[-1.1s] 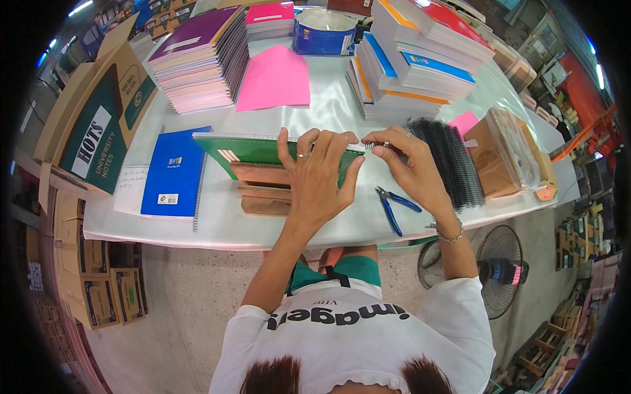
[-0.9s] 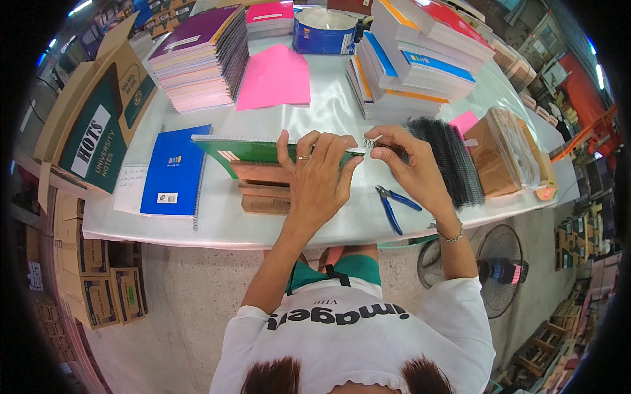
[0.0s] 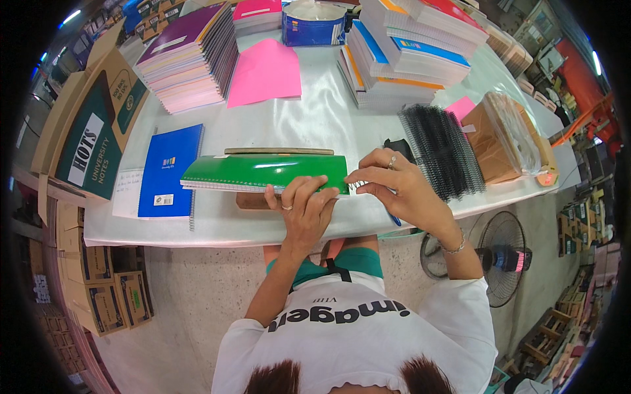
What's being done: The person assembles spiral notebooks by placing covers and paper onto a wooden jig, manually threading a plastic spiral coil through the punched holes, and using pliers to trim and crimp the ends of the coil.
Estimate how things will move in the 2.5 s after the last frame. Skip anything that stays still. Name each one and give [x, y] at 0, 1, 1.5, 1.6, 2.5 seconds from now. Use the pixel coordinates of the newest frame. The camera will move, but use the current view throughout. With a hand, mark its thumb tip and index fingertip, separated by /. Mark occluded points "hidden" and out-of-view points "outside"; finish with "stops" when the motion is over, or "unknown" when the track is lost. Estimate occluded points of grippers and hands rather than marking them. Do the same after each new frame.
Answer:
green-covered notebook: [266, 171] [259, 154] [262, 139] stops
black plastic spiral coil: [359, 185] [361, 157] [362, 122] [361, 122] [358, 118]
left hand: [334, 193]/[333, 192] [339, 164]/[337, 154] [346, 129]/[347, 108] stops
right hand: [361, 193]/[352, 180] [370, 161]/[362, 149] [362, 128]/[361, 120] [363, 127]/[360, 118] [355, 124]/[365, 116]

